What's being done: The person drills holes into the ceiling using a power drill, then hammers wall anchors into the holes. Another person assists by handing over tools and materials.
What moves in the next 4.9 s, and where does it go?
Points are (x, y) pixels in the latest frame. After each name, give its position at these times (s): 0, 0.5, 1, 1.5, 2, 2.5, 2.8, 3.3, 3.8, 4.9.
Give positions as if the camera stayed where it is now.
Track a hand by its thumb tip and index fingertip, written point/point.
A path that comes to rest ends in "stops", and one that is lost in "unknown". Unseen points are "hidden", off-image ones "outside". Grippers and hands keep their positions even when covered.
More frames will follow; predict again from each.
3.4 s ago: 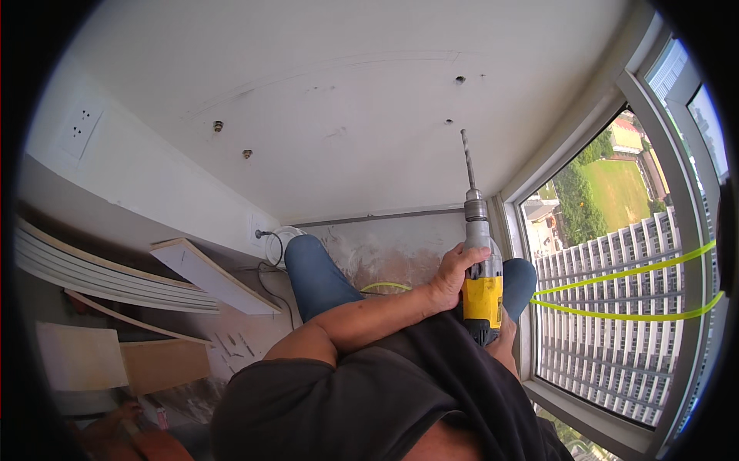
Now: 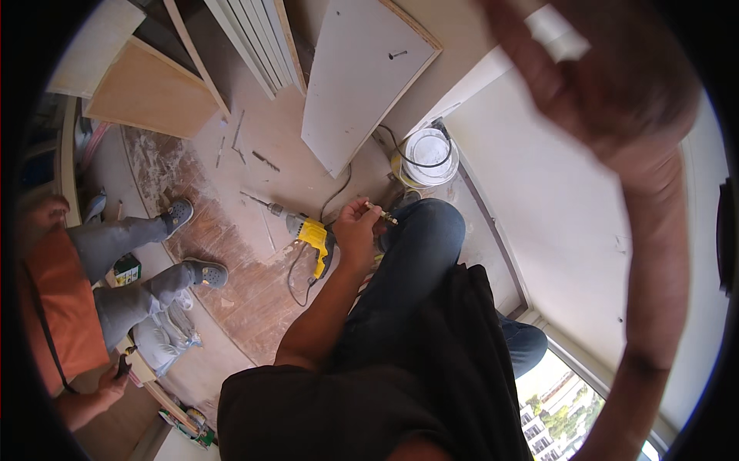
metal expansion anchor bolt: (381, 213) (507, 328) (528, 379) (531, 372) (547, 362) (602, 327) (611, 333) (638, 345) (644, 340) (643, 340)
claw hammer with wooden handle: hidden hidden hidden (379, 213) (438, 189) (450, 261) (451, 252) (544, 363) (573, 377) (612, 370)
left hand: (377, 210)/(369, 202) (481, 292)/(480, 283) (386, 213)/(379, 211) (378, 225)/(376, 221) (441, 222)/(435, 207) (451, 270)/(434, 255) (448, 264)/(433, 246) (531, 372)/(541, 355) (561, 386)/(572, 370) (615, 359)/(631, 357)

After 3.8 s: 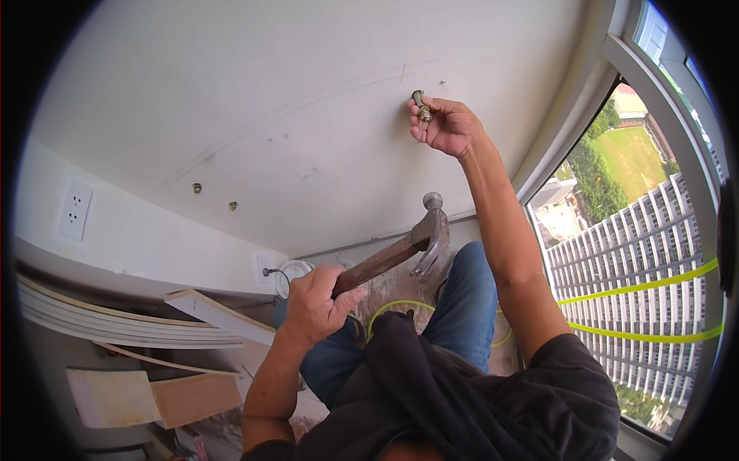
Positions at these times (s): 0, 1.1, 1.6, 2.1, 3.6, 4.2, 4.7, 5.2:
metal expansion anchor bolt: (421, 106) (428, 102) (426, 101) (425, 101) (352, 121) (416, 112) (421, 103) (398, 109)
claw hammer with wooden handle: (375, 265) (388, 198) (382, 201) (376, 175) (361, 282) (321, 316) (317, 316) (310, 312)
left hand: (363, 291)/(344, 276) (369, 198)/(341, 187) (356, 195)/(335, 181) (352, 193)/(333, 177) (355, 299)/(331, 300) (323, 327)/(314, 330) (320, 328)/(312, 333) (314, 324)/(308, 330)
right hand: (425, 98)/(419, 100) (425, 97)/(419, 99) (425, 95)/(416, 99) (424, 96)/(413, 100) (438, 96)/(428, 99) (449, 81)/(442, 84) (443, 75)/(437, 78) (442, 72)/(436, 75)

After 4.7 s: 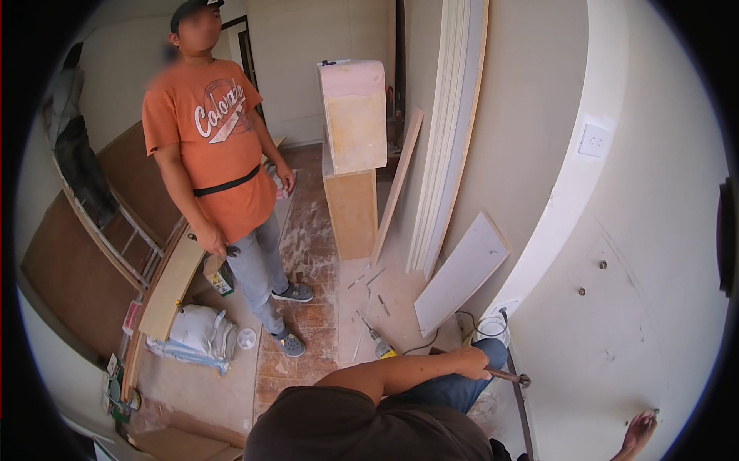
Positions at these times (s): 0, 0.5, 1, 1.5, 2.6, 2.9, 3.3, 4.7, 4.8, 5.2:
metal expansion anchor bolt: (654, 415) (655, 409) (664, 381) stops
claw hammer with wooden handle: (497, 373) (499, 367) (497, 358) (501, 355) (499, 371) (499, 368) (502, 368) (510, 358) stops
left hand: (488, 378)/(475, 368) (490, 372)/(477, 363) (492, 362)/(477, 355) (492, 357)/(477, 351) (491, 372)/(475, 364) (492, 371)/(476, 363) (493, 369)/(475, 363) (503, 359)/(482, 356) stops
right hand: (654, 416)/(653, 413) (658, 415)/(656, 412) (622, 432)/(610, 438) (546, 455)/(557, 457) outside (542, 459)/outside (545, 459)/outside (554, 449)/(560, 452) stops

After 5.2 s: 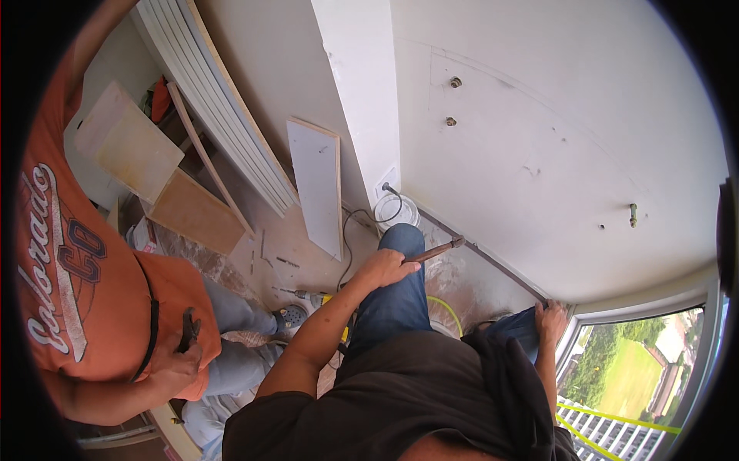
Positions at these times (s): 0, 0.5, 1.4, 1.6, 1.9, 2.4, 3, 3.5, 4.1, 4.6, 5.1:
claw hammer with wooden handle: (427, 255) (425, 257) (425, 260) (425, 259) (425, 259) (424, 260) (431, 263) (551, 330) (562, 352) stops
right hand: (540, 305)/(549, 301) (540, 306)/(549, 302) (540, 306)/(549, 304) (540, 306)/(549, 304) (541, 306)/(549, 303) (541, 307)/(549, 303) (534, 303)/(548, 299) (593, 300)/(583, 295) (555, 327)/(559, 319) stops

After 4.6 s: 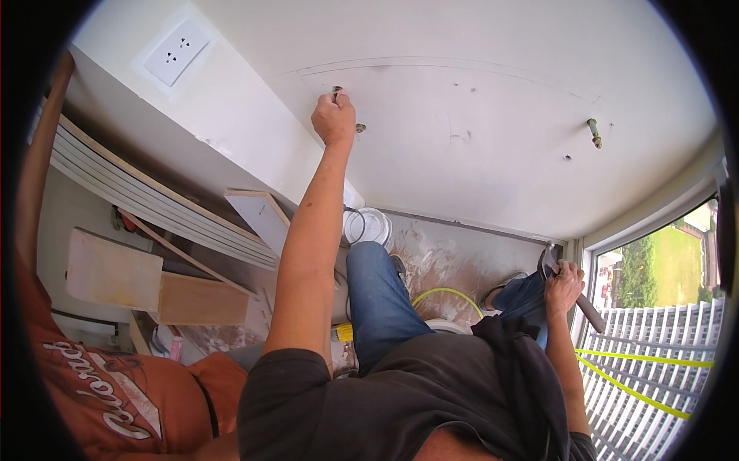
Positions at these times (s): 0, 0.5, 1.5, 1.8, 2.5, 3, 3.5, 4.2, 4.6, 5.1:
left hand: (344, 98)/(334, 97) (333, 88)/(331, 98) (356, 126)/(362, 134) (354, 127)/(359, 131) (355, 127)/(361, 130) (353, 127)/(359, 133) (351, 129)/(356, 136) (353, 143)/(351, 134) stops

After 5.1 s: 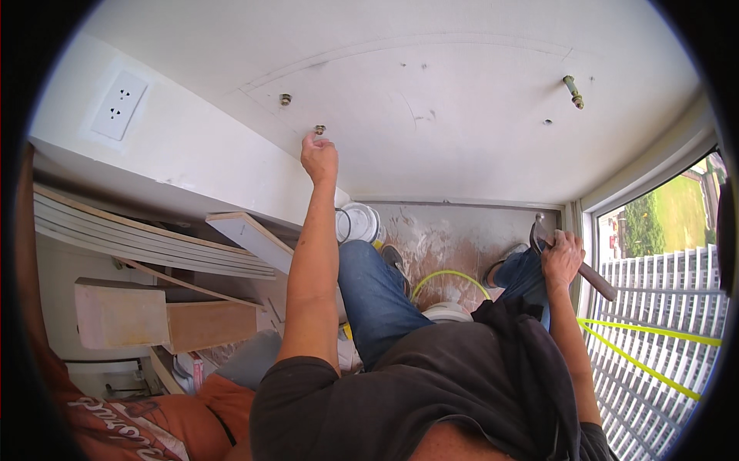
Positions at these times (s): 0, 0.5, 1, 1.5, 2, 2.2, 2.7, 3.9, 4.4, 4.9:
left hand: (324, 145)/(313, 133) (287, 107)/(296, 113) (282, 96)/(290, 107) (310, 146)/(316, 154) (367, 241)/(356, 238) (366, 240)/(355, 238) (364, 240)/(355, 238) (362, 242)/(352, 241) (362, 243)/(351, 241) (391, 245)/(374, 232)

